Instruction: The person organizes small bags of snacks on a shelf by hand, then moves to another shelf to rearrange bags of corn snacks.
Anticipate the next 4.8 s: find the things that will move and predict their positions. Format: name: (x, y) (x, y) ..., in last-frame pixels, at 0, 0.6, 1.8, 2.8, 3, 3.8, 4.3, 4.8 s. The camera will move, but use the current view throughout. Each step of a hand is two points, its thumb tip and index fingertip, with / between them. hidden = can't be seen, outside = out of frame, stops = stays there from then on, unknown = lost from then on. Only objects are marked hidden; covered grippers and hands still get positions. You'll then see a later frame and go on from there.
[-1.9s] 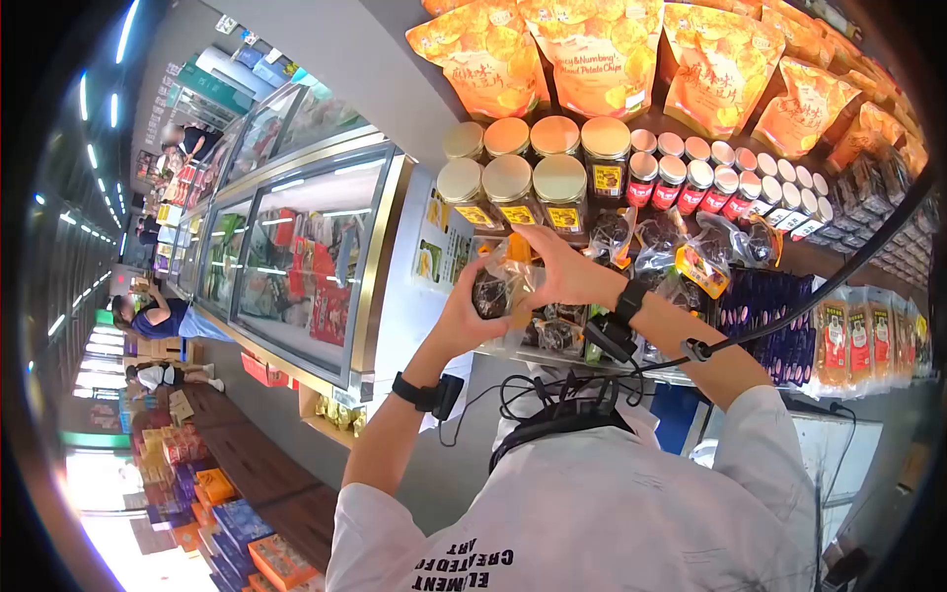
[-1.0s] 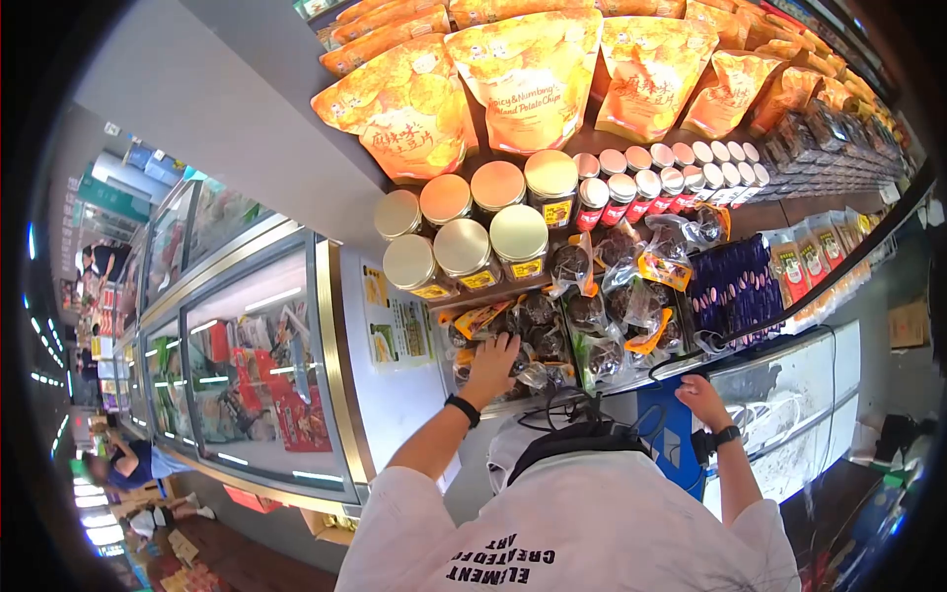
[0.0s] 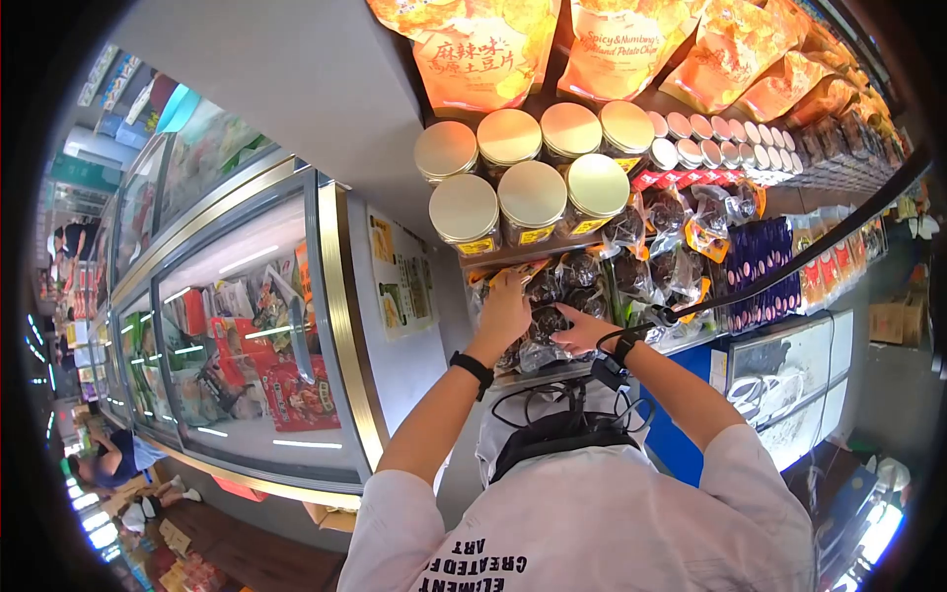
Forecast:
left hand: (531, 301)/(520, 274) (560, 299)/(541, 270) (522, 295)/(524, 271) (539, 341)/(533, 302) (535, 338)/(530, 298) (523, 355)/(516, 328) (480, 432)/(474, 425) (491, 484)/(484, 479)
right hand: (553, 340)/(552, 310) (551, 338)/(563, 309) (543, 321)/(550, 302) (544, 318)/(568, 298) (547, 323)/(562, 309) (771, 301)/(768, 296) (760, 205)/(771, 204) (776, 198)/(775, 206)

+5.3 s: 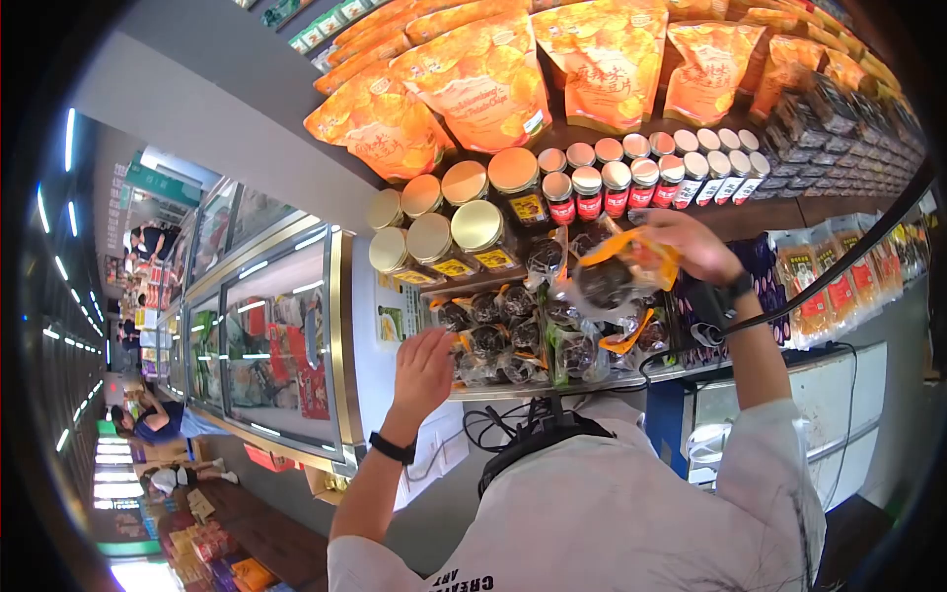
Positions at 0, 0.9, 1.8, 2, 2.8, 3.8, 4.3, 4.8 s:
dark round snack in clear bag with orange label: (613, 277) (516, 314) (528, 318) (520, 327) (470, 356) (490, 371) stops
left hand: (448, 359)/(452, 336) (508, 364)/(502, 332) (496, 336)/(492, 302) (507, 356)/(491, 303) (471, 382)/(454, 334) (480, 387)/(479, 355) stops
right hand: (649, 230)/(643, 241) (537, 279)/(523, 290) (517, 279)/(518, 302) (518, 259)/(477, 270) (455, 337)/(452, 334) (486, 368)/(504, 367) (489, 388)/(496, 365) (492, 383)/(494, 362)

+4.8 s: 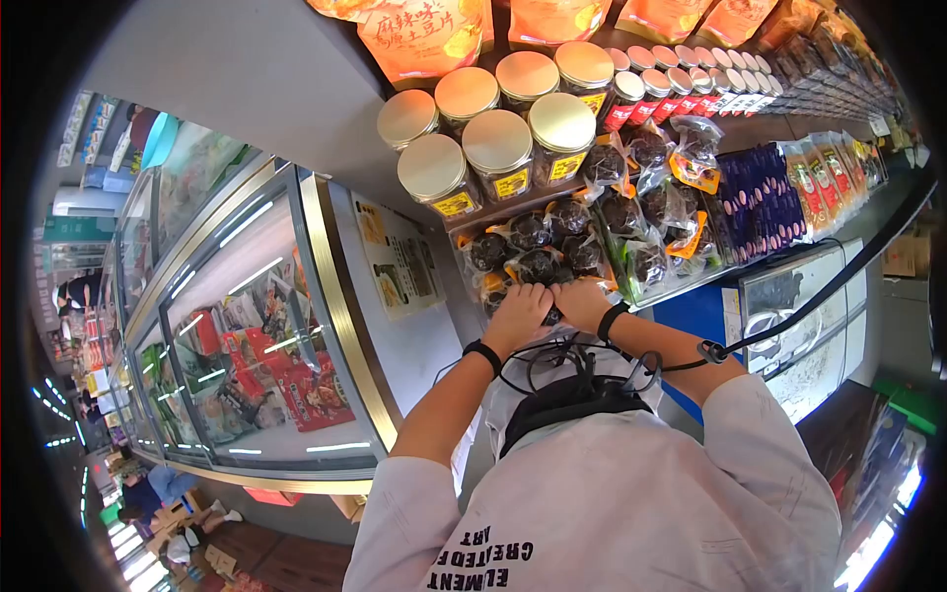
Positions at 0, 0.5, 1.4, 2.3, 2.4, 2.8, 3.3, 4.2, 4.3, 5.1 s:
dark round snack in clear bag with orange label: (695, 154) (695, 154) (695, 154) (681, 157) (679, 157) (722, 155) (563, 253) (543, 315) (544, 307) (533, 317)
left hand: (548, 329)/(548, 297) (530, 321)/(528, 303) (514, 330)/(515, 315) (507, 423)/(498, 416) (509, 420)/(501, 413) (504, 368)/(497, 356) (580, 305)/(590, 242) (554, 346)/(542, 289) (561, 336)/(543, 281) (546, 332)/(539, 283)
right hand: (561, 319)/(560, 294) (566, 309)/(563, 295) (738, 198)/(734, 195) (704, 130)/(707, 134) (703, 130)/(706, 130) (754, 132)/(752, 137) (593, 206)/(586, 207) (551, 322)/(535, 302) (560, 333)/(544, 301) (554, 322)/(548, 307)

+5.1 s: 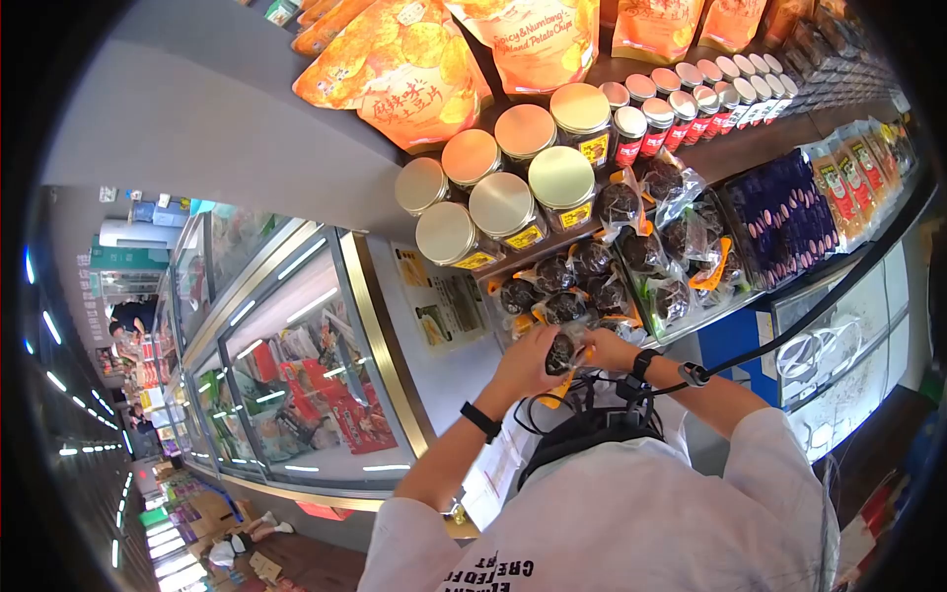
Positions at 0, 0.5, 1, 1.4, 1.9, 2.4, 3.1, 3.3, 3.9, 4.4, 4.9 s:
dark round snack in clear bag with orange label: (559, 357) (454, 382) (463, 455) (461, 454) (512, 360) (550, 364) (541, 340) (543, 314) (541, 322) stops
left hand: (564, 374)/(556, 329) (468, 388)/(435, 366) (475, 459)/(440, 445) (472, 459)/(438, 446) (511, 377)/(489, 338) (557, 388)/(550, 341) (533, 363)/(535, 324) (531, 329)/(540, 301) (532, 345)/(528, 309) (533, 347)/(520, 320) (530, 336)/(519, 315)
right hand: (577, 362)/(572, 348) (577, 347)/(571, 343) (530, 357)/(522, 341) (532, 339)/(520, 339) (540, 310)/(535, 302) (561, 390)/(545, 350) (545, 365)/(535, 325) (553, 332)/(544, 295) (553, 330)/(543, 307) (553, 324)/(546, 314) (547, 317)/(540, 307)

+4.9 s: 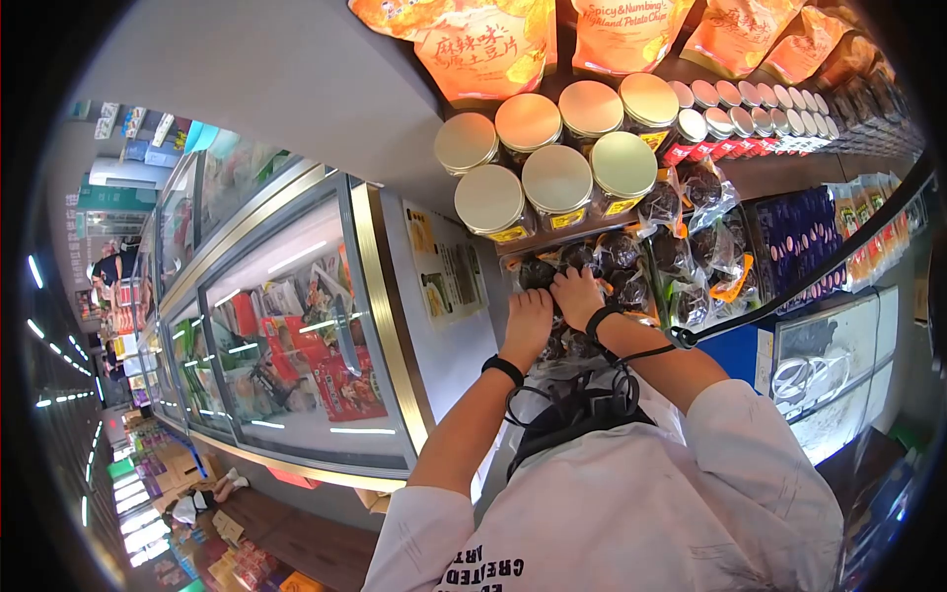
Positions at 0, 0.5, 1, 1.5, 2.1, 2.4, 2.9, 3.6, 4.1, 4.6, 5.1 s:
dark round snack in clear bag with orange label: (553, 308) (555, 314) (551, 310) (550, 309) (590, 299) stops
dark round snack in clear bag with orange label: (725, 266) (725, 266) (725, 266) (725, 266) (725, 266) (725, 266) (712, 258) (717, 258) (786, 267) (794, 279) (807, 278)
left hand: (546, 320)/(539, 297) (543, 312)/(538, 290) (539, 309)/(538, 298) (540, 305)/(537, 300) (551, 323)/(550, 322) (554, 318)/(548, 319) (548, 362)/(545, 361) (561, 384)/(556, 377) (555, 328)/(542, 305) (546, 312)/(539, 298) (542, 308)/(539, 300)
right hand: (567, 303)/(561, 292) (557, 321)/(558, 289) (556, 324)/(558, 293) (559, 317)/(558, 289) (718, 324)/(723, 314) (755, 345)/(757, 339) (719, 278)/(718, 279) (733, 272)/(729, 274) (808, 279)/(799, 272) (815, 296)/(808, 281) (830, 300)/(822, 280)

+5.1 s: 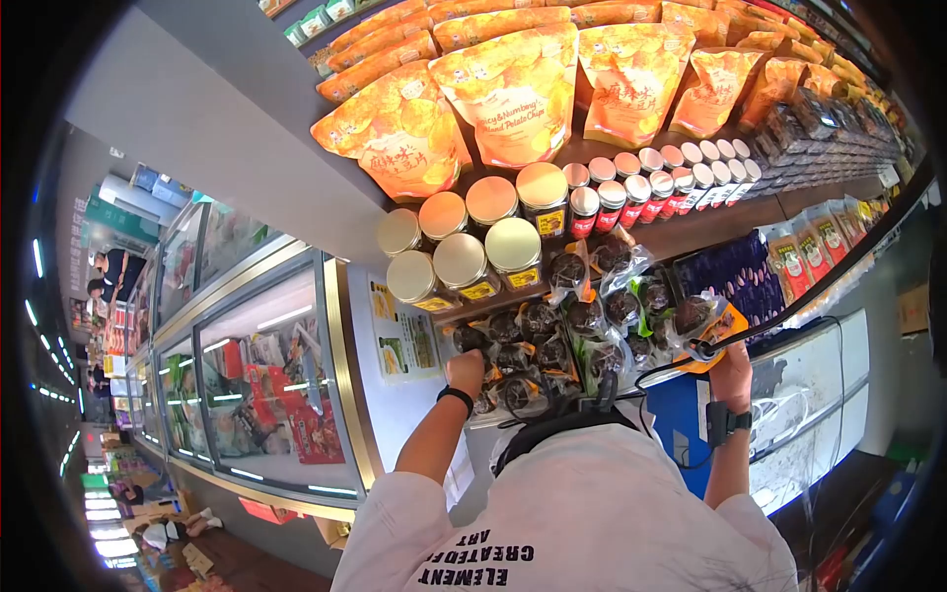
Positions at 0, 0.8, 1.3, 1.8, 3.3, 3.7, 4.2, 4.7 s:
dark round snack in clear bag with orange label: (698, 320) (499, 347) (495, 372) (491, 362) (477, 328) (466, 335) stops
left hand: (473, 367)/(470, 361) (498, 368)/(488, 328) (497, 404)/(484, 359) (481, 390)/(480, 352) (475, 345)/(476, 326) (472, 360)/(465, 335) (445, 447)/(435, 435) (444, 463)/(435, 454)
right hand: (734, 336)/(724, 319) (534, 346)/(517, 341) (508, 388)/(517, 383) (510, 379)/(494, 370) (667, 347)/(655, 338) (597, 288)/(594, 288) (567, 275)/(577, 276) (562, 286)/(561, 274)

